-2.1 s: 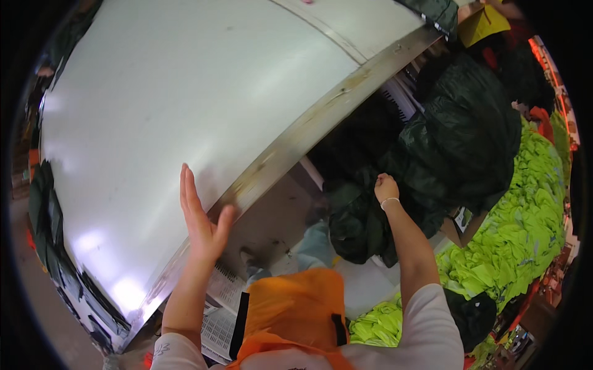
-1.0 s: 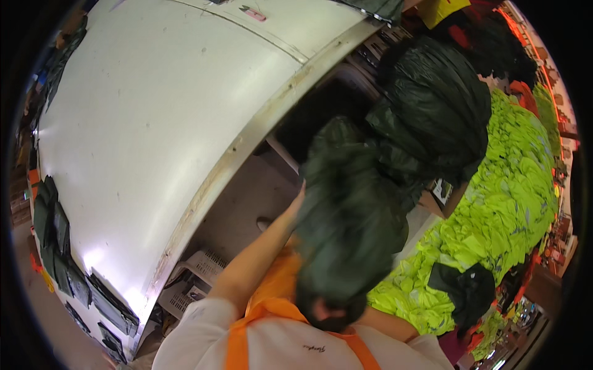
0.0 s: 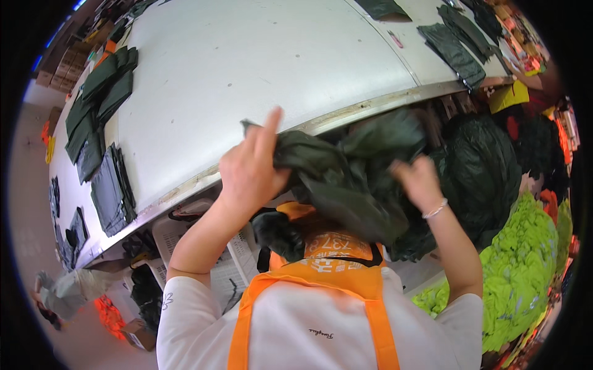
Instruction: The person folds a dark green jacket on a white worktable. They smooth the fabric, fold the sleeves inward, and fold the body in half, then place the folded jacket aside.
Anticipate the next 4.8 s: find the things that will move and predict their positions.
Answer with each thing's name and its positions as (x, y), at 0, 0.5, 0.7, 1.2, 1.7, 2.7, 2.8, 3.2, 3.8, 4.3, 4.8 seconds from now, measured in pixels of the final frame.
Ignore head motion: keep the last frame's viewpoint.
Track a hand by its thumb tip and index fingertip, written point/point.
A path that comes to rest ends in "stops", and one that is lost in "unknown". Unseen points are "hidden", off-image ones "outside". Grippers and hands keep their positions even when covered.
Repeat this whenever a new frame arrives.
dark green jacket: (343, 180) (313, 192) (285, 198) (323, 215) (163, 105) (278, 74) (284, 91) (279, 78) (264, 83) (253, 79) (246, 92)
left hand: (278, 161)/(276, 114) (237, 96)/(235, 76) (235, 118)/(222, 108) (183, 221)/(178, 213) (70, 256)/(70, 236) (206, 78)/(200, 81) (205, 77)/(200, 79) (211, 65)/(203, 64) (271, 68)/(281, 76) (264, 88)/(280, 102) (260, 62)/(279, 66)
right hand: (392, 167)/(392, 160) (356, 179)/(361, 165) (349, 148)/(354, 120) (550, 195)/(553, 179) (522, 42)/(522, 41) (308, 24)/(315, 8) (303, 25)/(307, 12) (302, 99)/(294, 80) (286, 62)/(291, 76) (280, 49)/(278, 44) (288, 83)/(287, 88)

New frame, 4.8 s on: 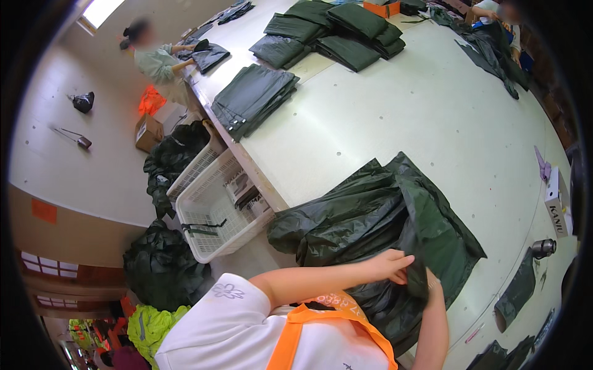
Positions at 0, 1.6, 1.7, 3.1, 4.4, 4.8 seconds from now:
dark green jacket: (385, 236) (399, 252) (398, 250) (403, 255) (406, 250) (408, 248)
pink-handled thread snips: (473, 333) (473, 333) (473, 333) (473, 333) (456, 231) (456, 229)
left hand: (411, 256)/(413, 269) (398, 267)/(401, 264) (397, 272)/(401, 270) (380, 190)/(376, 171) (445, 216)/(442, 215) (446, 214)/(444, 213)
right hand: (402, 272)/(398, 270) (479, 271)/(478, 274) (481, 271)/(480, 275) (467, 307)/(468, 307) (450, 232)/(453, 235) (450, 230)/(453, 234)

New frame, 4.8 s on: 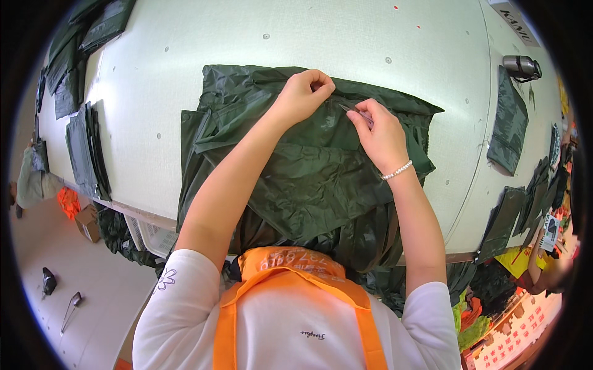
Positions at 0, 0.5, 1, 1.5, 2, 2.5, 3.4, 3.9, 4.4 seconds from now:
pink-handled thread snips: (358, 113) (369, 120) (366, 115) (361, 111) (345, 102) (340, 101) (413, 78) (468, 195) (460, 215)
left hand: (331, 91)/(329, 88) (331, 96)/(328, 94) (341, 105)/(338, 97) (332, 87)/(327, 87) (331, 89)/(328, 89) (322, 93)/(320, 87) (324, 95)/(322, 86) (284, 89)/(283, 85) (178, 172)/(183, 166)
right hand: (351, 113)/(360, 113) (359, 119)/(367, 120) (360, 114)/(368, 115) (349, 110)/(358, 109) (343, 107)/(353, 102) (340, 109)/(347, 101) (413, 85)/(407, 78) (465, 186)/(464, 184) (448, 147)/(429, 157)

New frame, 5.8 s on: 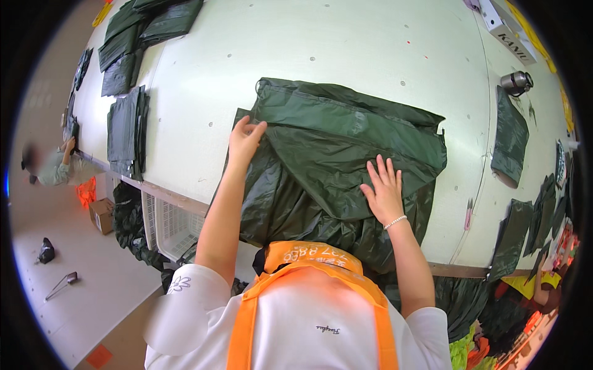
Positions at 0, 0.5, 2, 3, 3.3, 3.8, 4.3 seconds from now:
left hand: (263, 123)/(250, 119) (287, 122)/(282, 107) (338, 172)/(340, 162) (336, 165)/(338, 157) (329, 174)/(337, 163) (333, 161)/(337, 148) (338, 140)/(341, 133)
right hand: (368, 183)/(375, 163) (396, 162)/(402, 144) (347, 166)/(349, 160) (342, 175)/(347, 170) (343, 170)/(349, 163) (348, 151)/(349, 147) (346, 130)/(349, 131)

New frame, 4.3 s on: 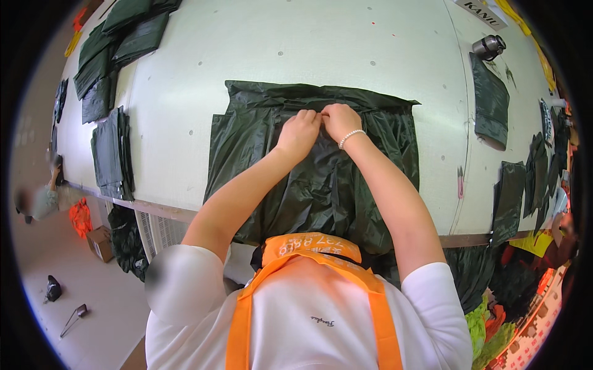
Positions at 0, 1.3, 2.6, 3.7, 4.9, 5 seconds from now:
dark green jacket: (317, 166) (330, 161) (326, 155) (329, 160) (283, 234) (285, 235)
pink-handled thread snips: (461, 182) (461, 182) (461, 182) (455, 177) (253, 209) (249, 215)
left hand: (316, 129)/(318, 121) (302, 100)/(312, 87) (374, 98)/(364, 99) (246, 121)/(245, 120) (258, 173)/(251, 171) (259, 173)/(251, 176)
right hand: (323, 118)/(326, 118) (325, 94)/(330, 94) (377, 98)/(379, 97) (453, 180)/(459, 179) (280, 182)/(292, 167) (277, 186)/(288, 172)

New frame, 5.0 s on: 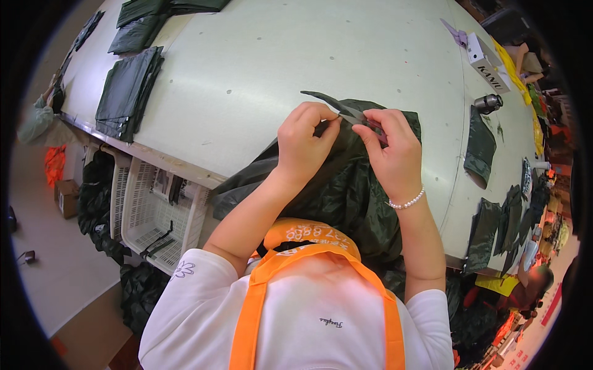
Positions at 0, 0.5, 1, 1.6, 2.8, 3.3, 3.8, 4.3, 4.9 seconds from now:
dark green jacket: (338, 180) (339, 186) (340, 163) (375, 161) (398, 161) (400, 161) (355, 160) (373, 206) (363, 343)
pink-handled thread snips: (363, 121) (347, 117) (381, 123) (429, 145) (444, 142) (444, 138) (457, 192) stops
left hand: (335, 120)/(332, 117) (337, 123)/(336, 123) (311, 102)/(307, 103) (366, 131)/(369, 118) (421, 130)/(427, 129) (425, 127)/(429, 123) (360, 158)/(351, 147) (403, 232)/(397, 233) (300, 359)/(331, 358)
right hand: (358, 127)/(372, 118) (360, 127)/(374, 125) (374, 131)/(385, 127) (419, 145)/(422, 145) (437, 144)/(432, 149) (439, 143)/(435, 146) (418, 173)/(426, 170) (404, 203)/(402, 187) (435, 345)/(441, 342)

